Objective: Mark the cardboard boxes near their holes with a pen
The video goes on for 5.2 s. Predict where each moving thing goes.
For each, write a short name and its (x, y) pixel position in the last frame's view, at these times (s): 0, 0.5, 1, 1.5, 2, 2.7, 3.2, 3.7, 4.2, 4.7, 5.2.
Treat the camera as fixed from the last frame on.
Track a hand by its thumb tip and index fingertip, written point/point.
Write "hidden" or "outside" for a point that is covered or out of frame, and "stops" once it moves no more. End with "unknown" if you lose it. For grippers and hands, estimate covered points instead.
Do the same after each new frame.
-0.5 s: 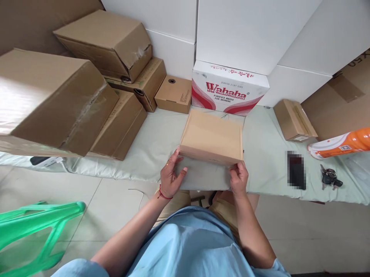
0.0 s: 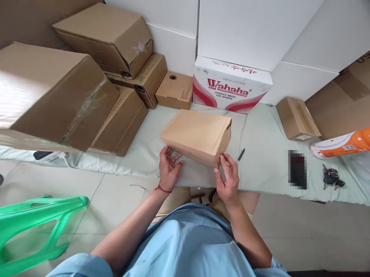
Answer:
plain taped cardboard box: (198, 136) (200, 139) (204, 151) (218, 148) (195, 155) (207, 169) (211, 166) (212, 173) (212, 158) (207, 145) (205, 140)
black and clear pen: (240, 157) (240, 157) (240, 157) (240, 157) (240, 157) (240, 157) (240, 157) (240, 157) (240, 157) (240, 156) (260, 140)
left hand: (182, 161)/(169, 147) (179, 162)/(169, 148) (173, 168)/(162, 148) (189, 188)/(185, 163) (172, 177)/(165, 156) (161, 188)/(165, 165) (178, 182)/(176, 163) unknown
right hand: (217, 170)/(221, 156) (219, 172)/(227, 157) (230, 171)/(230, 162) (240, 172)/(236, 165) (219, 192)/(227, 172) (245, 173)/(243, 167) (232, 182)/(233, 173) (233, 207)/(234, 191) (215, 197)/(205, 183) (247, 163)/(240, 157) (258, 144)/(259, 143)

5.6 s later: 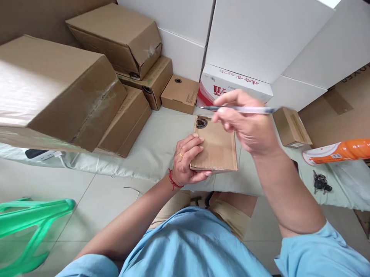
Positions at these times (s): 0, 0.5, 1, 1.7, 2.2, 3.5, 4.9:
black and clear pen: (238, 109) (226, 114) (226, 114) (224, 113) (224, 114) (223, 114) (230, 112)
right hand: (219, 108)/(224, 107) (211, 116)/(213, 124) (208, 117)/(208, 122) (206, 117)/(207, 122) (205, 116)/(206, 122) (206, 118)/(206, 124) (212, 115)/(214, 122)

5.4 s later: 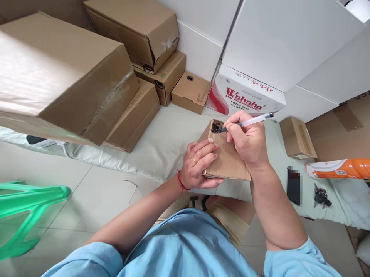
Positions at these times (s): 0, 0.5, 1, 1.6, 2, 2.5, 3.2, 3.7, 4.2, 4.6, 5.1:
plain taped cardboard box: (225, 152) (225, 152) (226, 152) (225, 152) (225, 152) (226, 153) (225, 152) (225, 153) (223, 148) (216, 147) (178, 139)
black and clear pen: (244, 123) (249, 120) (245, 119) (247, 119) (250, 120) (246, 122) (243, 123) (243, 123) (303, 154) (263, 183) (227, 164)
left hand: (224, 184)/(218, 157) (224, 183)/(219, 156) (224, 184)/(218, 157) (224, 183)/(218, 158) (223, 184)/(218, 158) (223, 184)/(218, 158) (224, 184)/(219, 159) (223, 183)/(218, 158) (217, 183)/(211, 156) (209, 180)/(204, 155) (140, 157)/(143, 146)
right hand: (229, 126)/(228, 132) (232, 120)/(232, 127) (227, 118)/(226, 123) (231, 120)/(232, 125) (233, 121)/(234, 128) (230, 125)/(231, 132) (223, 124)/(224, 130) (225, 125)/(225, 131) (290, 143)/(288, 140) (258, 178)/(256, 170) (235, 156)/(231, 154)

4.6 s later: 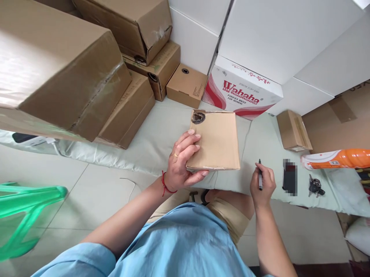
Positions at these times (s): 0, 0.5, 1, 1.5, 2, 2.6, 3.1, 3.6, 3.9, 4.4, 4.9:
plain taped cardboard box: (214, 141) (175, 134) (178, 137) (262, 150) (283, 125) stops
flat printed cardboard box: (187, 85) (187, 85) (187, 85) (187, 85) (187, 85) (187, 85) (192, 88) (187, 94) (194, 112) (198, 147) (194, 147)
black and clear pen: (260, 175) (225, 158) (227, 157) (227, 157) (227, 157) (227, 157) (227, 157) (227, 157) (227, 157) (230, 161) (240, 161)
left hand: (207, 173)/(201, 148) (136, 152)/(139, 141) (140, 144)/(153, 144) (188, 150)/(189, 151) (190, 160)/(191, 160) (181, 104)/(181, 106) (195, 78)/(186, 73) (196, 79)/(182, 76) (196, 97)/(184, 93) (184, 161)/(180, 154) (168, 150)/(170, 150)
right hand: (256, 171)/(253, 163) (233, 150)/(229, 148) (213, 151)/(210, 144) (277, 175)/(260, 166) (299, 140)/(286, 140) (253, 165)/(252, 164) (251, 166)/(248, 165) (250, 166)/(247, 165) (249, 166)/(246, 164) (233, 162)/(226, 158) (221, 162)/(215, 159)

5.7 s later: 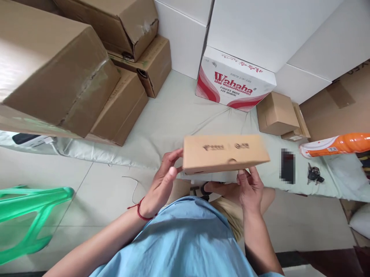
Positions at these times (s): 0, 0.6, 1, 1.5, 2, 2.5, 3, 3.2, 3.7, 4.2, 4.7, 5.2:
flat printed cardboard box: (224, 153) (197, 156) (215, 155) (220, 155) (197, 158) (197, 159) (193, 158) (193, 155) (202, 162) (199, 158) stops
right hand: (240, 171)/(240, 165) (228, 184)/(232, 172) (253, 180)/(246, 161) (241, 175)/(244, 162) (222, 184)/(230, 162) (222, 184)/(230, 163) (217, 187)/(224, 165) (221, 185)/(224, 165) (248, 178)/(230, 166) (225, 176)/(225, 164) (231, 170)/(225, 164) (237, 158)/(234, 157)

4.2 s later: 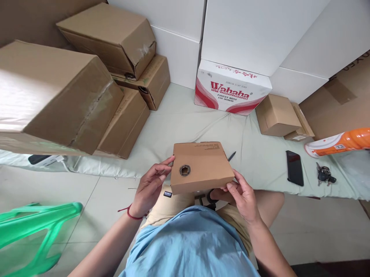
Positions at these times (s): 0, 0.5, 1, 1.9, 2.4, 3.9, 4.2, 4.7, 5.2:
flat printed cardboard box: (201, 166) (203, 166) (203, 165) (221, 141) stops
black and clear pen: (232, 156) (232, 156) (234, 163) (229, 141) stops
left hand: (167, 175)/(170, 171) (179, 175)/(173, 168) (192, 191)/(184, 170) (205, 162)/(207, 153) stops
right hand: (230, 183)/(228, 170) (235, 176)/(229, 170) (241, 163)/(237, 162) (218, 143)/(218, 147) (216, 144)/(217, 149) (220, 144)/(222, 149) (221, 143)/(221, 146) (216, 145)/(215, 148) (218, 143)/(218, 147)

